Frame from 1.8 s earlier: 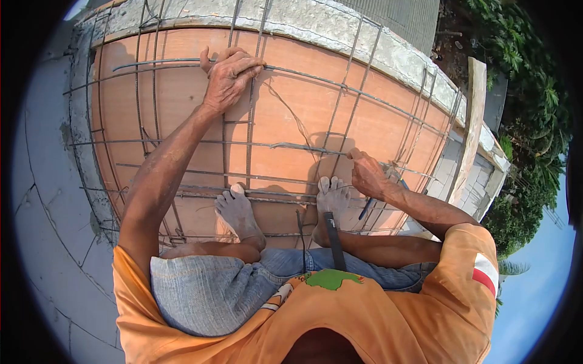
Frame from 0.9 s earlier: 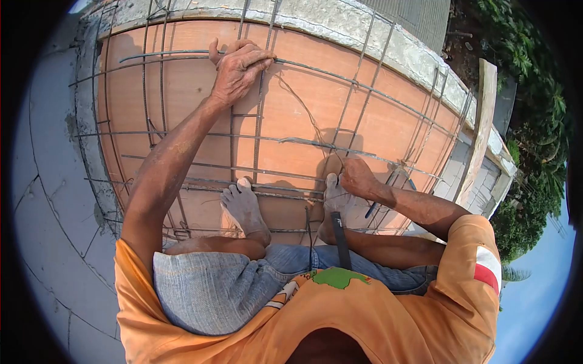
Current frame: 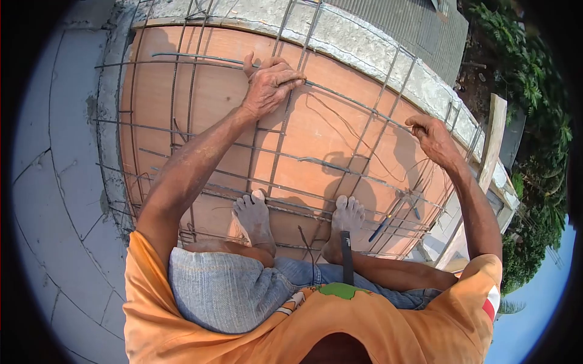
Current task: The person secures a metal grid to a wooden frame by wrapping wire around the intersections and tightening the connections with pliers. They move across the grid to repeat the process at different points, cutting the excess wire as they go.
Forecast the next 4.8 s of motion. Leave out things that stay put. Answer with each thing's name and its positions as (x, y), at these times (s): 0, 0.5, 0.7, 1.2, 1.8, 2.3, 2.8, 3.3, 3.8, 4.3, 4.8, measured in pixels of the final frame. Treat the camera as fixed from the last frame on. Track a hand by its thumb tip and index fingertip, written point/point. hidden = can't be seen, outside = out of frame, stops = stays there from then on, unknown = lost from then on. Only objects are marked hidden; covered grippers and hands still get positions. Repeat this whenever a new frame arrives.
blue-handled pliers: (401, 207) (401, 207) (401, 207) (443, 208) (420, 207) (545, 203) (319, 69) (295, 68) (283, 79) (270, 89) (246, 144)
length of tie wire: (351, 127) (349, 137) (342, 141) (344, 142) (341, 138) (342, 128) (336, 118) (330, 115) (321, 118) (321, 119) (309, 112)
left hand: (299, 79)/(301, 72) (300, 80)/(303, 72) (299, 80)/(302, 73) (299, 81)/(303, 74) (300, 81)/(303, 75) (296, 80)/(298, 75) (288, 76)/(287, 80) (298, 81)/(297, 77) stops
right hand: (416, 129)/(409, 122) (493, 125)/(492, 120) (428, 210)/(432, 202) (413, 216)/(419, 210) (384, 213)/(384, 214) (495, 201)/(498, 186) (381, 89)/(378, 66) (366, 95)/(356, 60) (363, 95)/(358, 72) (361, 101)/(364, 87) (335, 133)/(332, 129)

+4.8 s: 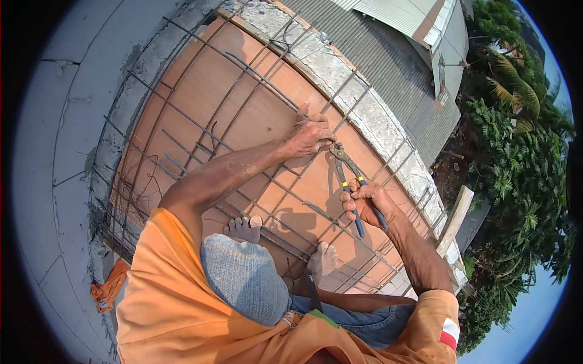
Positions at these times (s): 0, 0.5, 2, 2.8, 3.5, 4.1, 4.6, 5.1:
blue-handled pliers: (353, 185) (349, 187) (344, 187) (340, 188) (337, 190) (338, 191) (340, 177) (340, 189)
left hand: (329, 141)/(331, 137) (347, 146)/(351, 163) (352, 148)/(352, 162) (347, 151)/(346, 164) (343, 151)/(338, 166) (346, 153)/(343, 165) (348, 152)/(341, 163) (349, 154)/(349, 166)
right hand: (356, 192)/(355, 188) (353, 194)/(344, 186) (347, 212)/(332, 210) (342, 214)/(326, 205) (329, 218)/(335, 211) (335, 215)/(343, 201) (331, 212)/(338, 201) (336, 211)/(324, 206)

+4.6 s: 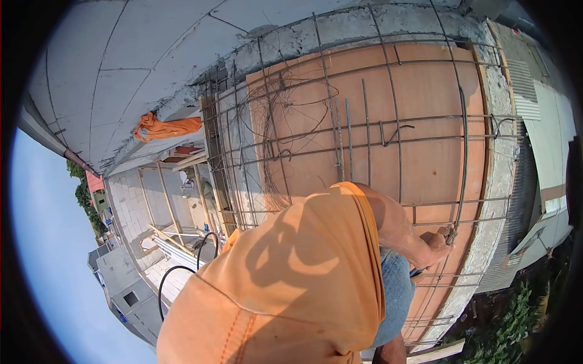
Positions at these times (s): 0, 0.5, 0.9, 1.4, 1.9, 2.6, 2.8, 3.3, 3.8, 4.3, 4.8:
left hand: (456, 246)/(444, 246) (457, 249)/(448, 256) (452, 248)/(444, 252) (461, 248)/(451, 255) (455, 250)/(446, 253) (462, 250)/(448, 256) (464, 243)/(452, 254) (453, 246)/(448, 246) (456, 240)/(446, 243) (457, 249)/(450, 251) (452, 246)/(446, 248)
right hand: (403, 270)/(413, 267) (417, 279)/(413, 266) (404, 269)/(422, 264) (421, 277)/(418, 264) (462, 292)/(460, 286) (412, 277)/(433, 264) (421, 285)/(421, 266) (423, 279)/(416, 261) (402, 272)/(420, 263) (409, 276)/(407, 260) (419, 266)/(434, 263)

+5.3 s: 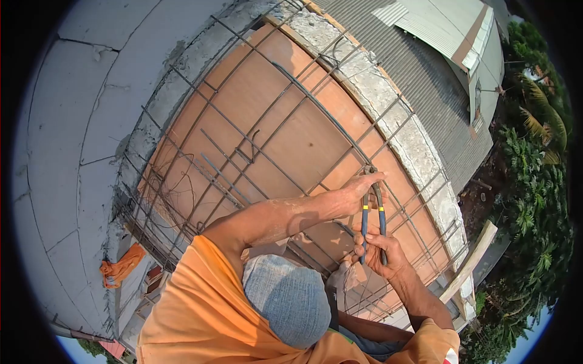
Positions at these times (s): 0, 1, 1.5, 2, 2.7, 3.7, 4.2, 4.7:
right hand: (369, 235)/(355, 226) (361, 236)/(364, 223) (375, 230)/(361, 230) (366, 233)/(355, 231) (361, 243)/(352, 235) (368, 245)/(383, 226) (370, 240)/(360, 225) (361, 237)/(380, 215)

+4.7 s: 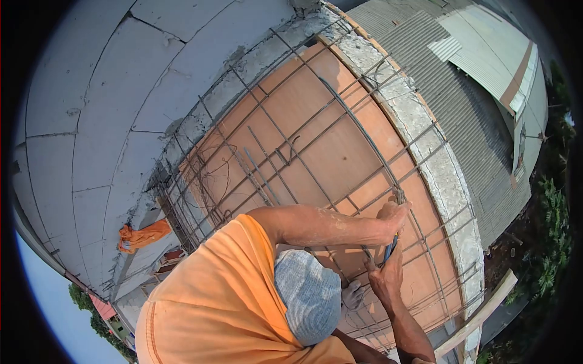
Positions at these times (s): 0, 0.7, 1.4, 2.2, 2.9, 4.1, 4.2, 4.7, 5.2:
blue-handled pliers: (394, 237) (390, 233) (394, 238) (410, 233) (430, 200) (456, 237) (454, 233) (442, 234) (442, 234)
length of tie wire: hidden hidden hidden hidden (392, 250) (368, 203) (365, 205) (360, 210) (380, 207)
left hand: (411, 202)/(402, 211) (406, 203)/(400, 211) (414, 204)/(415, 213) (402, 207)/(402, 211) (417, 213)/(412, 218) (393, 136)/(410, 140) (390, 127)/(409, 130) (384, 130)/(401, 137) (402, 105)/(422, 112)
right hand: (375, 255)/(398, 237) (372, 257)/(376, 258) (384, 266)/(372, 260) (393, 262)/(398, 240) (412, 251)/(412, 242) (459, 274)/(462, 262) (458, 270)/(460, 258) (433, 271)/(448, 249) (351, 275)/(337, 262)

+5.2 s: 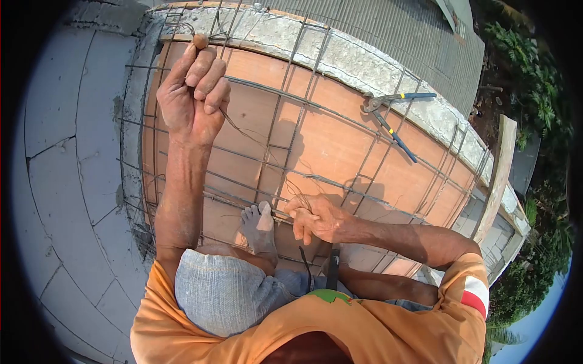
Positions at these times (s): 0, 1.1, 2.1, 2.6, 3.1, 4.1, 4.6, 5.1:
length of tie wire: (255, 142) (229, 102) (194, 62) (194, 76) (193, 71) (193, 68) (189, 73) (186, 73)
left hand: (186, 47)/(200, 33) (222, 89)/(233, 86) (191, 72)/(198, 82) (180, 85)/(180, 81) (184, 79)/(183, 80) (187, 75)/(185, 72) (193, 75)/(187, 72) (194, 73)/(189, 73)
right hand: (298, 222)/(286, 214) (229, 122)/(236, 111) (209, 54)/(213, 52) (204, 63)/(199, 66) (205, 61)/(208, 60) (196, 61)/(207, 63) (184, 68)/(194, 69) (183, 72)/(187, 68)

